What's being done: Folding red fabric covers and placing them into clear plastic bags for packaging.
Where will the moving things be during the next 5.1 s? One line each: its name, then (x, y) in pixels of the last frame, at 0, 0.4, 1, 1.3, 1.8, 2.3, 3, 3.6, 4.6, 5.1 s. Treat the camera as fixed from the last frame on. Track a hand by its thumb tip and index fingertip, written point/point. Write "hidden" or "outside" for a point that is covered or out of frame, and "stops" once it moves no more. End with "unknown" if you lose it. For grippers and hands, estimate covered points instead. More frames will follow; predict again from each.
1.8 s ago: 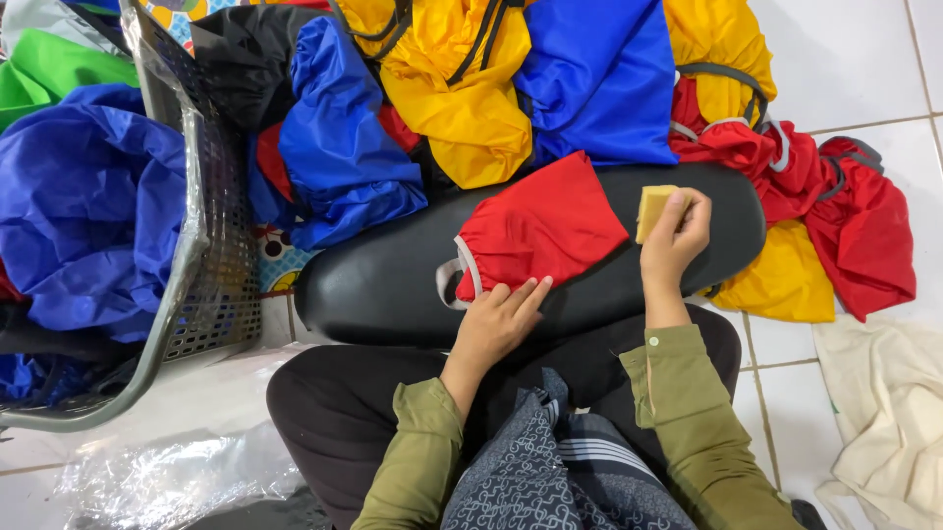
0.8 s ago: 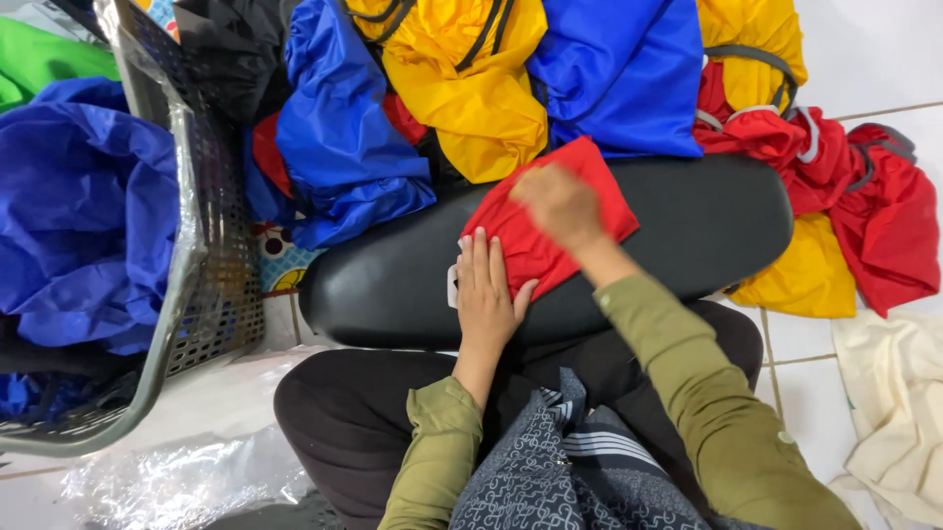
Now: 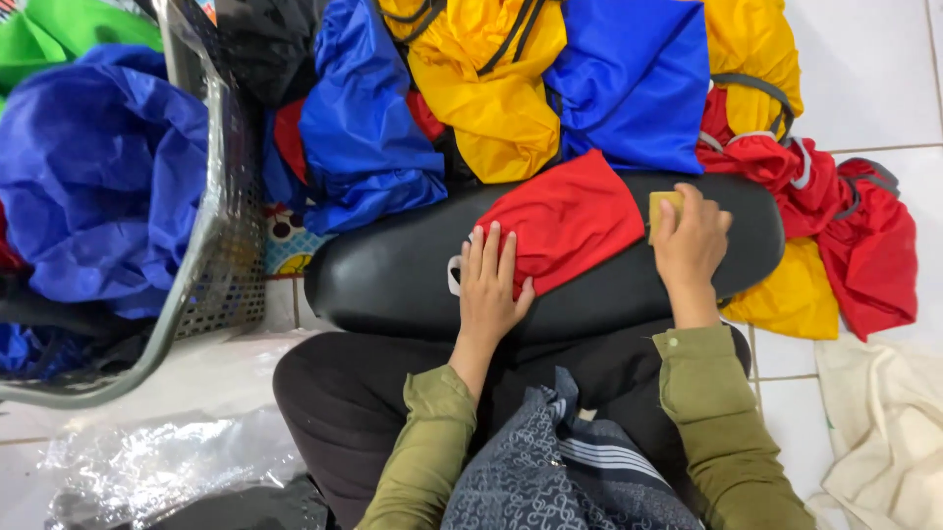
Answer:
red fabric cover with grey trim: (558, 222) (541, 236) (511, 303) (501, 316) (496, 282) (499, 275) (496, 297) (492, 298) (575, 241) (575, 241)
yellow sponge: (667, 216) (658, 224) (653, 298) stops
clear plastic bag: hidden hidden hidden hidden hidden hidden hidden (194, 460) (442, 228) (439, 228)
left hand: (529, 277)/(513, 235) (554, 309)/(572, 280) (502, 332)/(501, 316) (488, 339)/(491, 324) (451, 285)/(463, 311) (479, 260)/(457, 235) (353, 302)/(316, 286) (259, 400)/(249, 388) (495, 266)/(474, 231) (475, 286)/(469, 283)
right hand: (666, 203)/(681, 189) (588, 243)/(626, 195) (588, 367)/(620, 316) (535, 346)/(538, 312) (530, 267)/(541, 284) (528, 254)/(545, 262) (497, 313)/(508, 266) (492, 312)/(506, 267) (569, 244)/(608, 198) (567, 244)/(606, 193)

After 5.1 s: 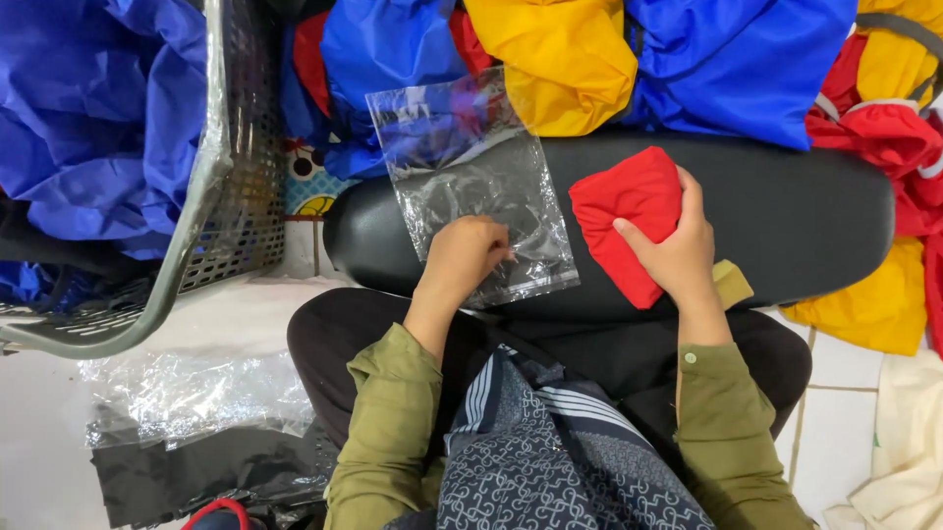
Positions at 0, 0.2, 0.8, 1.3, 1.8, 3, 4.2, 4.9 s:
red fabric cover with grey trim: (628, 221) (679, 218) (594, 274) (568, 266) (574, 264) (518, 217) (490, 201) (485, 202)
clear plastic bag: (471, 188) (477, 184) (483, 219) (475, 224) (492, 203) (504, 222) (510, 236) (519, 243)
left hand: (505, 257)/(499, 252) (529, 238)/(518, 238) (558, 223)/(559, 210) (516, 294)/(511, 307) (547, 286)/(543, 291) (577, 317)/(568, 302) (558, 261)/(543, 202) (468, 285)/(486, 246)
right hand: (618, 223)/(675, 166) (678, 213)/(748, 174) (592, 255)/(600, 200) (597, 259)/(583, 203) (573, 292)/(586, 250) (602, 241)/(565, 219) (601, 246)/(559, 201) (665, 259)/(680, 229)

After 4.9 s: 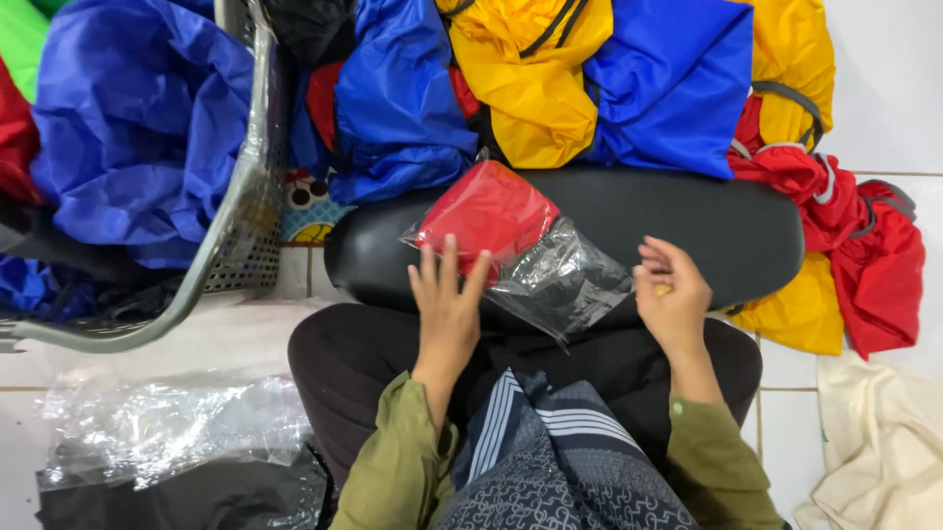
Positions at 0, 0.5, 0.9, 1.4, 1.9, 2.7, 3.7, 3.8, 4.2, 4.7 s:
red fabric cover with grey trim: (485, 218) (542, 255) (573, 287) (570, 360) (560, 222) (550, 225) (556, 224) (557, 221) (554, 229) (542, 251)
clear plastic bag: (519, 249) (576, 307) (605, 333) (585, 349) (561, 270) (551, 268) (559, 271) (558, 269) (554, 276) (546, 267)
left hand: (469, 294)/(487, 255) (521, 345)/(528, 347) (603, 388)/(603, 387) (542, 311)/(552, 308) (526, 336)/(526, 329) (562, 252)/(566, 197) (505, 237)/(531, 219) (488, 266)/(510, 251) (500, 289)/(508, 283) (497, 276)/(500, 285)
right hand: (639, 266)/(649, 239) (666, 308)/(659, 287) (691, 332)/(693, 327) (708, 307)/(698, 306) (642, 353)/(633, 339) (553, 239)/(561, 197) (618, 251)/(595, 225) (633, 272)/(605, 255) (595, 300)/(584, 282) (604, 277)/(591, 283)

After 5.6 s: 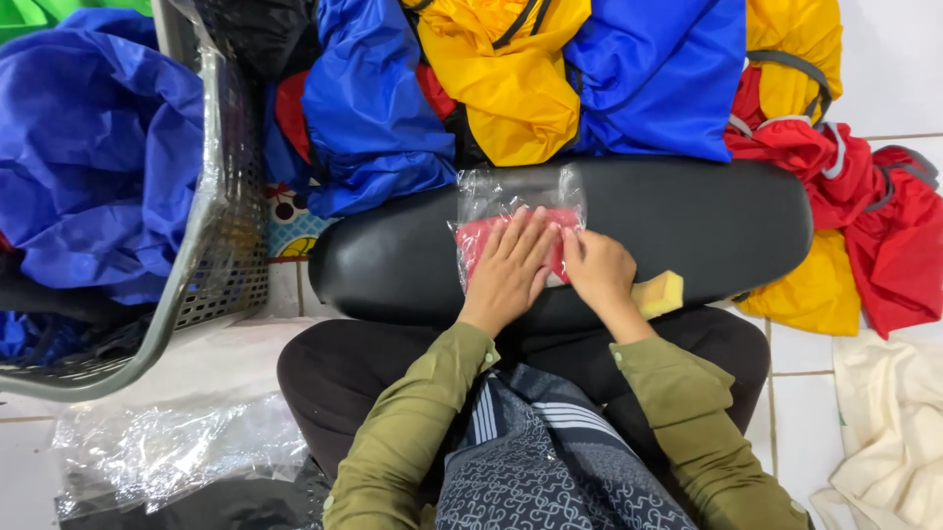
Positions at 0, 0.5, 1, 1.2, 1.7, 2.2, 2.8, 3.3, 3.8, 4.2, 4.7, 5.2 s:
red fabric cover with grey trim: (516, 249) (514, 237) (518, 241) (519, 243) (543, 238) (538, 257) (541, 254) (539, 251) (538, 242) (537, 252) (550, 258) (563, 304)
clear plastic bag: (519, 236) (514, 223) (519, 228) (518, 230) (543, 240) (538, 258) (541, 254) (539, 251) (538, 242) (537, 252) (551, 258) (562, 300)
left hand: (549, 266)/(557, 224) (541, 262)/(550, 221) (507, 238)/(522, 206) (493, 234)/(430, 193) (506, 237)/(505, 233) (489, 295)/(485, 295) (503, 250)/(488, 238) (546, 253)/(550, 216) (546, 252)/(546, 215) (545, 254)/(544, 215) (529, 272)/(501, 245) (543, 306)/(553, 303)
right hand: (565, 234)/(574, 249) (525, 251)/(528, 197) (522, 243)/(528, 197) (536, 241)/(583, 196) (564, 245)/(581, 203) (575, 302)/(568, 304) (569, 269)/(580, 285) (560, 263)/(571, 230) (527, 255)/(543, 204) (547, 265)/(560, 229) (569, 295)/(564, 280) (617, 341)/(535, 270)

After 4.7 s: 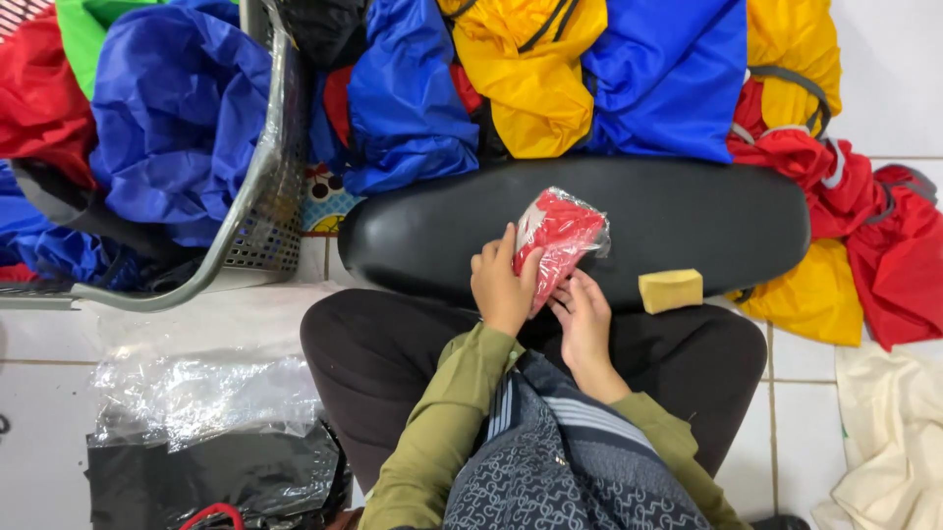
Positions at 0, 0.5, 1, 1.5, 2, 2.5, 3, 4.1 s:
red fabric cover with grey trim: (558, 243) (568, 288) (562, 303) (553, 302) (568, 284) (577, 281) (583, 277) (601, 266)
clear plastic bag: (560, 243) (568, 285) (562, 303) (553, 302) (568, 283) (577, 280) (583, 276) (602, 265)
black plastic bag: (212, 477) (212, 477) (212, 477) (212, 477) (212, 477) (212, 477) (228, 484) (531, 243)
left hand: (539, 253)/(514, 228) (550, 293)/(560, 292) (524, 275)/(527, 282) (537, 258)/(534, 220) (243, 363)/(222, 356) (276, 451)/(254, 453) (291, 451)/(274, 454) (483, 264)/(480, 260)
right hand: (574, 279)/(571, 267) (616, 315)/(545, 252) (578, 296)/(576, 255) (558, 307)/(552, 259) (566, 298)/(566, 262) (579, 284)/(578, 264) (583, 279)/(584, 259) (591, 260)/(599, 245)

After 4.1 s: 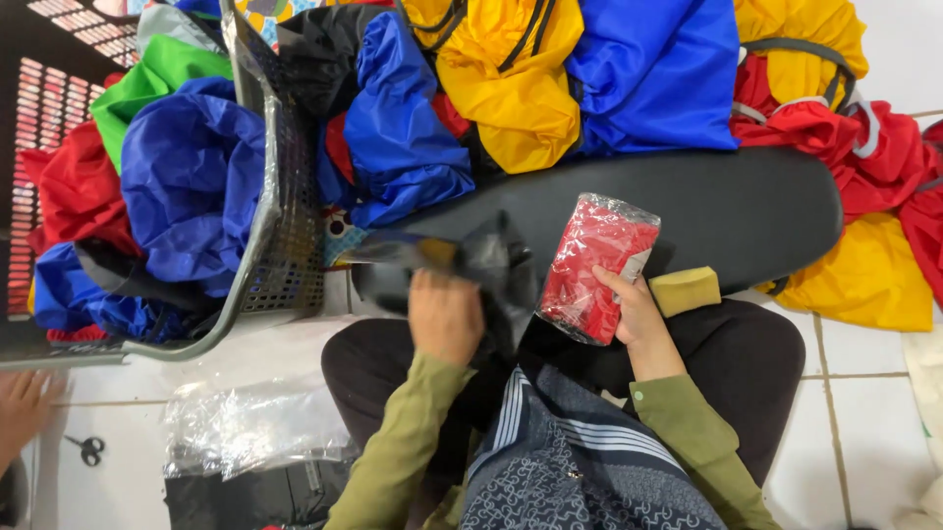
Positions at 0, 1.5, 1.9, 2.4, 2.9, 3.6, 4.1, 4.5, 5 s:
red fabric cover with grey trim: (598, 269) (628, 258) (600, 269) (588, 290) (582, 294) (565, 330) (552, 330) (557, 309) hidden
clear plastic bag: (598, 268) (628, 256) (600, 268) (588, 289) (582, 293) (565, 330) (554, 334) (559, 315) hidden
black plastic bag: (449, 272) (418, 221) (425, 225) (422, 225) (461, 214) (472, 218) (467, 236) (477, 242) (473, 243)
left hand: (471, 281)/(470, 278) (463, 302)/(389, 311) (440, 300)/(445, 286) (457, 280)/(456, 278) (521, 242)/(520, 237) (500, 280)/(486, 284) (530, 284)/(482, 280) (514, 318)/(515, 301) (540, 335)/(535, 324)
right hand: (585, 265)/(594, 248) (666, 252)/(647, 234) (623, 245)/(617, 228) (609, 278)/(608, 232) (588, 288)/(589, 245) (566, 287)/(559, 281) (563, 333)/(563, 298) (591, 322)/(599, 302) (600, 287)/(584, 290)

